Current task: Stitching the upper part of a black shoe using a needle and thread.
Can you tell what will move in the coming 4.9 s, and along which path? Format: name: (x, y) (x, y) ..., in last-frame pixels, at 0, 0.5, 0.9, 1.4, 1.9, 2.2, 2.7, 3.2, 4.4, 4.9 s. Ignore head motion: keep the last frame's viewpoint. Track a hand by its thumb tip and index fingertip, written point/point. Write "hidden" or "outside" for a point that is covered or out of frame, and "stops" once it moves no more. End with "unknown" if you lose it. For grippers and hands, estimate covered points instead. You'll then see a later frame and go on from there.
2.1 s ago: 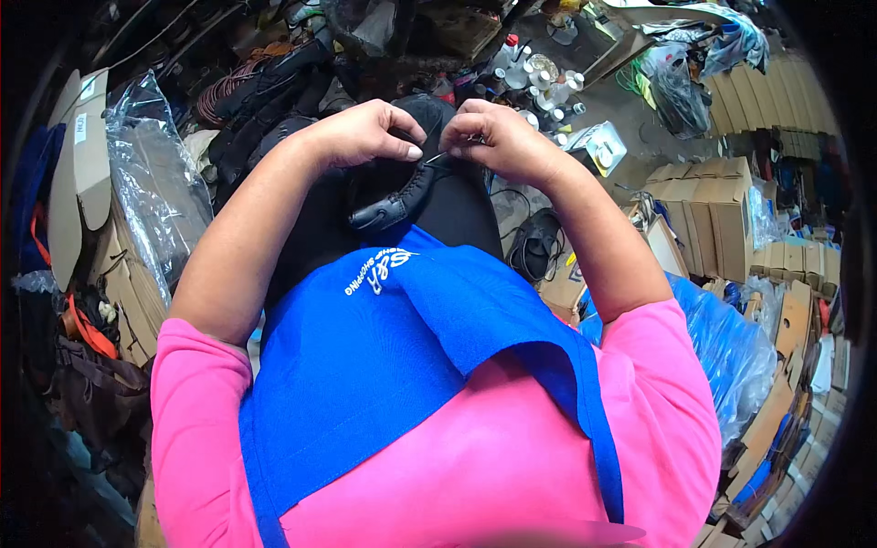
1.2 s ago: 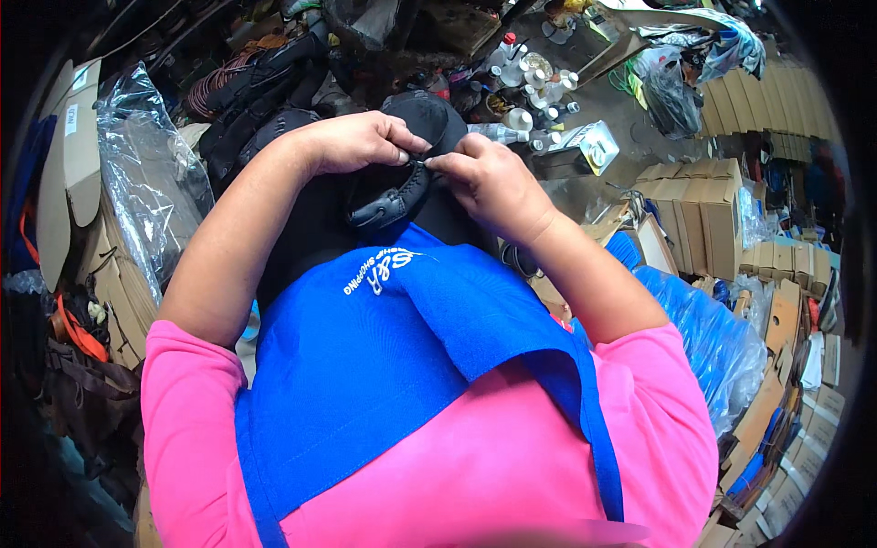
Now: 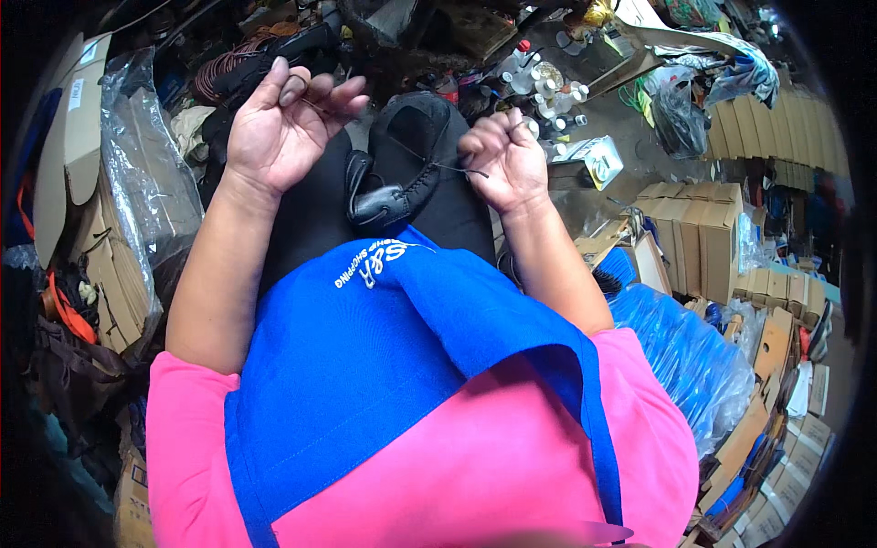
steel sewing needle: hidden hidden hidden hidden hidden hidden (434, 158) (429, 156) (411, 153) (413, 147)
black thread: (432, 163) (418, 158) (400, 153) (406, 157) (424, 164) (436, 168) (439, 169) (433, 167) hidden (355, 119)
left hand: (285, 56)/(287, 93) (254, 111)/(246, 96) (387, 216)/(388, 183) (380, 219)/(381, 186) (429, 145)/(434, 114) (432, 143)/(435, 115) (422, 139)/(431, 122) (404, 144)/(436, 135) (387, 110)/(405, 94) (369, 168)/(373, 159)
right hand: (522, 106)/(514, 130) (530, 179)/(533, 143) (439, 134)/(454, 122) (438, 136)/(447, 132) (422, 169)/(434, 159) (448, 183)/(472, 182) (465, 173)/(449, 158) (454, 174)/(442, 160) (443, 165)/(438, 153) (445, 187)/(430, 159)

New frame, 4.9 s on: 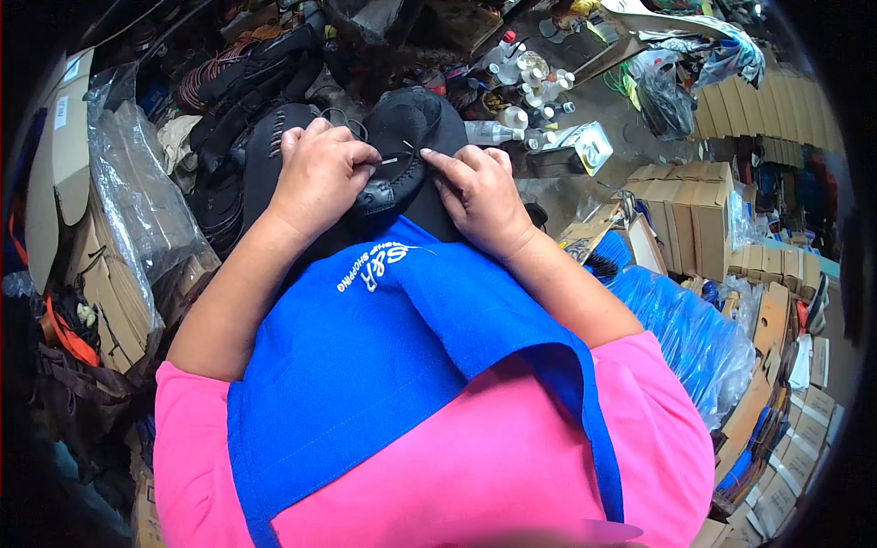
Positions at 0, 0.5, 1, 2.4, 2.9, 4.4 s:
steel sewing needle: (386, 162) (405, 152) (408, 152) (429, 152) (434, 151) (491, 113)
black thread: (349, 121) (379, 124) (383, 128) (421, 159) (413, 153) (432, 157)
left hand: (366, 169)/(369, 160) (372, 155)/(387, 146) (380, 155)/(397, 147) (386, 159)/(394, 143) (376, 162)/(367, 157) (255, 134)/(255, 136)
right hand: (442, 183)/(427, 157) (453, 161)/(432, 150) (451, 161)/(430, 150) (438, 163)/(424, 149) (448, 159)/(448, 155) (508, 112)/(499, 118)

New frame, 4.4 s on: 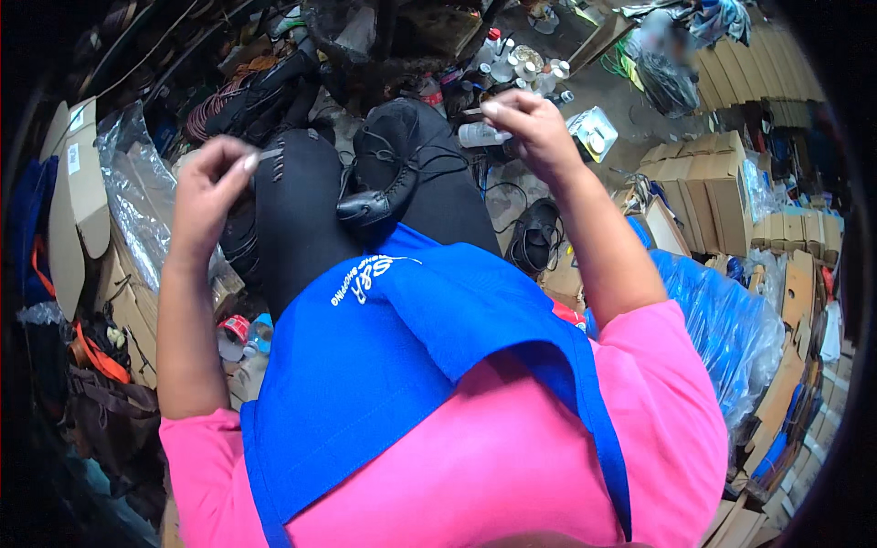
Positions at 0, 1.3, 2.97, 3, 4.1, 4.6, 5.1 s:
steel sewing needle: (473, 111) (423, 150) hidden hidden hidden hidden hidden
black thread: (418, 162) (433, 168) (430, 156) (430, 155) (408, 156) (395, 154) (401, 165)
left hand: (252, 162)/(252, 164) (398, 159)/(399, 135) (381, 158)/(378, 130) (379, 167)/(376, 141) (310, 99)/(312, 124) (384, 216)/(374, 175) (379, 231)/(372, 193)
right hand: (487, 107)/(482, 115) (440, 150)/(437, 143) (422, 153)/(422, 145) (427, 150)/(426, 142) (510, 105)/(506, 142) (405, 138)/(397, 109) (400, 143)/(415, 120)

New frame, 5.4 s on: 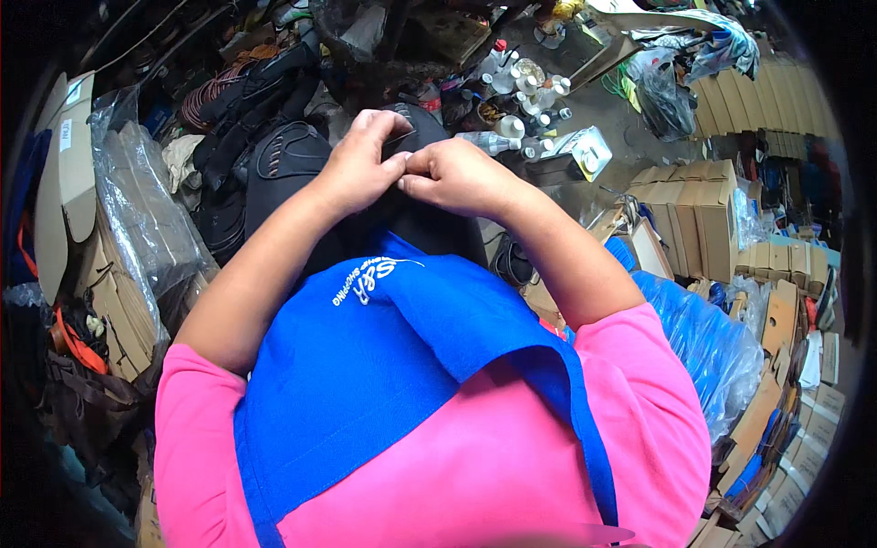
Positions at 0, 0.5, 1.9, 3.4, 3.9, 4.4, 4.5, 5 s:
steel sewing needle: hidden hidden hidden (392, 168) (397, 169) (397, 168) (397, 167) (411, 160)
steel sewing needle: hidden hidden (392, 167) (411, 165) hidden hidden hidden (386, 168)
black thread: (285, 153) (428, 157) (274, 148) (279, 148) (277, 148) (279, 149) stops
left hand: (403, 156)/(404, 129) (397, 149)/(404, 133) (371, 142)/(386, 121) (360, 173)/(370, 164) (366, 176)/(378, 166) (369, 176)/(378, 168) stops
right hand: (405, 184)/(420, 181) (454, 189)/(462, 194) (427, 175)/(414, 161) (437, 167)/(416, 161) (441, 170)/(419, 163) (440, 171)/(418, 162) (437, 172)/(415, 163) (423, 168)/(410, 154)

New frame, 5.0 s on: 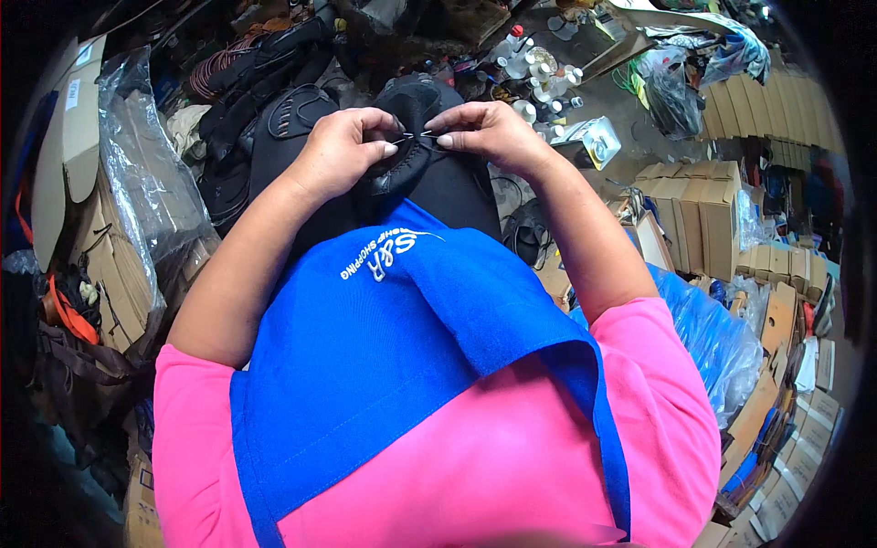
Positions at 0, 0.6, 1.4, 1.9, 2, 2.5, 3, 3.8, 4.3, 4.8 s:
steel sewing needle: (428, 133) (446, 128) (474, 93) (493, 71) (531, 97) (621, 177) (440, 126) (424, 140) hidden hidden
steel sewing needle: (401, 140) (394, 138) (347, 119) (309, 106) (321, 107) (373, 111) (412, 118) hidden hidden hidden
black thread: (299, 112) (423, 139) (302, 112) (419, 139) (442, 123) (412, 137) hidden hidden hidden (441, 136)
left hand: (387, 151)/(393, 134) (379, 146)/(375, 136) (387, 142)/(388, 133) (286, 115)/(287, 111) (393, 115)/(396, 129) (32, 222)/(28, 211) (413, 132)/(418, 101) (405, 143)/(423, 132) (405, 144)/(428, 134) (378, 132)/(378, 111)
right hand: (440, 141)/(427, 127) (463, 139)/(471, 130) (453, 138)/(448, 136) (513, 70)/(502, 73) (488, 26)/(457, 31) (634, 182)/(633, 173) (463, 124)/(456, 116) (451, 157)/(437, 143) (453, 153)/(442, 148) (443, 122)/(444, 123)

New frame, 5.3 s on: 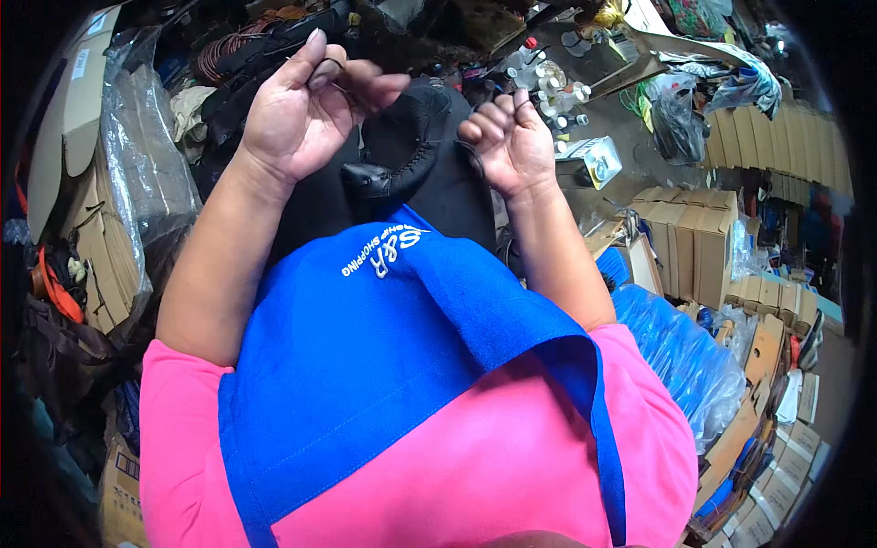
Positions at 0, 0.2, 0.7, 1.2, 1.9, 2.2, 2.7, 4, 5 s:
steel sewing needle: hidden hidden hidden hidden hidden hidden hidden (377, 127) (415, 135)
steel sewing needle: hidden hidden hidden hidden (439, 139) (441, 141) (436, 140) (421, 132) (431, 140)
black thread: (459, 141) (419, 137) (389, 128) (293, 122) (446, 153) (446, 153) (445, 153) (396, 127) (419, 141)
left hand: (312, 30)/(320, 64) (302, 46)/(290, 85) (389, 197)/(399, 158) (423, 124)/(431, 102) (429, 125)/(437, 113) (412, 130)/(439, 123) (415, 127)/(443, 125) (351, 130)/(375, 118) (373, 134)/(396, 125)
right hand: (528, 87)/(514, 113) (534, 110)/(526, 146) (428, 121)/(446, 101) (427, 146)/(441, 147) (471, 161)/(459, 144) (471, 155)/(460, 143) (466, 157)/(450, 139) (451, 171)/(438, 147) (475, 151)/(443, 135)

